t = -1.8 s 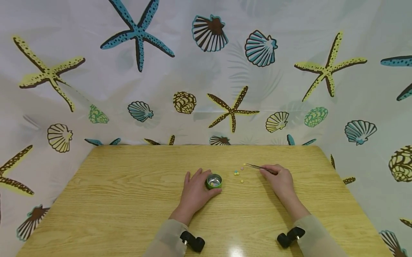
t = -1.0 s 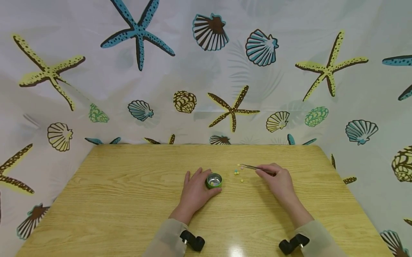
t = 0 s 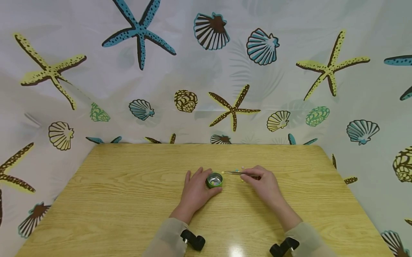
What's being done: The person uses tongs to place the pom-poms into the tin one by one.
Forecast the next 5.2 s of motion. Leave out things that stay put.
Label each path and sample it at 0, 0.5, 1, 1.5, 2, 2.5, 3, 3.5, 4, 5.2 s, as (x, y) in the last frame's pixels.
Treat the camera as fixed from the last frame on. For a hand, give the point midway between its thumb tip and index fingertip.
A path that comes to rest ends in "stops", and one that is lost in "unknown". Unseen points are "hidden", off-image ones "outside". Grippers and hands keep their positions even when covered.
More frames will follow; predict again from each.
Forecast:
metal tweezers: (239, 173) (236, 175) (236, 175) (244, 174) (252, 173) (257, 174) (260, 175) (259, 177) (259, 178) (255, 178)
yellow pom-pom: (223, 173) (219, 175) (213, 182) stops
right hand: (227, 169) (224, 172) (224, 172) (230, 170) (238, 169) (243, 170) (245, 171) (244, 172) (244, 174) (241, 174)

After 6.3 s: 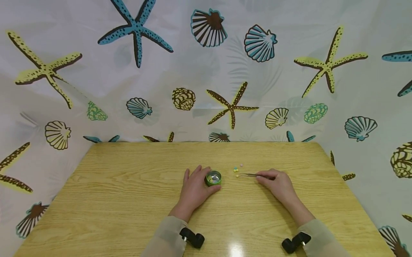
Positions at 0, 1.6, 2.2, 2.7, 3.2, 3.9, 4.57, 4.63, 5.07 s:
metal tweezers: (255, 176) (253, 175) (246, 171) (234, 172) (233, 173) (245, 168) (255, 166) stops
yellow pom-pom: (237, 176) (237, 175) (229, 171) (217, 173) (214, 181) hidden hidden hidden hidden
right hand: (241, 171) (239, 171) (232, 168) (222, 169) (220, 169) (231, 165) (241, 162) stops

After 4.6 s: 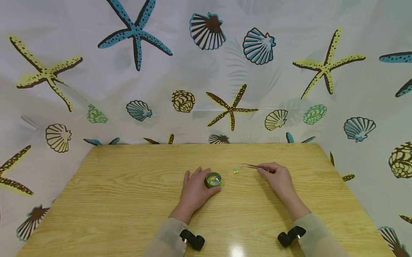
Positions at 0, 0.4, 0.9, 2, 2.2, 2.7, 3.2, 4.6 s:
metal tweezers: (256, 167) (256, 166) (256, 167) (256, 167) (256, 167) (258, 166) (254, 167) (234, 174)
pink pom-pom: (241, 166) (241, 166) (241, 166) (241, 166) (241, 166) (243, 166) (238, 164) (217, 175)
right hand: (242, 163) (242, 163) (241, 163) (242, 164) (242, 164) (243, 163) (240, 163) (222, 169)

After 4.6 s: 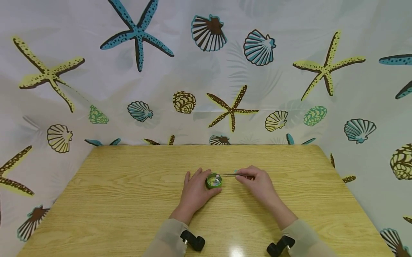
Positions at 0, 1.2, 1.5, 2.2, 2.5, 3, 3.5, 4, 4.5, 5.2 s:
metal tweezers: (234, 175) (244, 169) (249, 168) (252, 169) (251, 169) (251, 169) (251, 169) (252, 168) (253, 168) (255, 166)
right hand: (222, 170) (231, 166) (235, 165) (238, 165) (237, 166) (237, 166) (237, 166) (238, 165) stops

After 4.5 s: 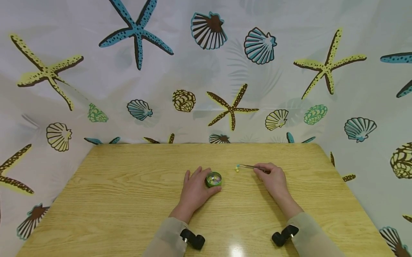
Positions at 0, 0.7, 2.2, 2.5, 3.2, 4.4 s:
metal tweezers: (253, 167) (255, 165) (254, 165) (254, 164) (247, 166) (233, 175)
light blue pom-pom: (238, 166) (241, 165) (240, 164) (240, 162) (231, 163) (214, 182)
right hand: (239, 163) (241, 163) (240, 162) (240, 161) (233, 163) (220, 171)

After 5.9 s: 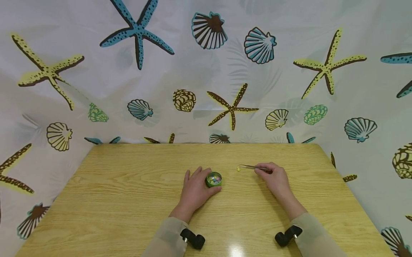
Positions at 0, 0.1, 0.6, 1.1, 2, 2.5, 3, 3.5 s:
metal tweezers: (254, 167) (254, 167) (254, 167) (255, 168) (255, 168) (255, 165) (250, 165) (242, 169)
yellow pom-pom: (238, 168) (238, 168) (238, 168) (240, 167) (239, 166) (239, 163) (234, 162) (225, 168)
right hand: (240, 164) (240, 164) (239, 164) (241, 165) (240, 164) (241, 163) (236, 163) (229, 166)

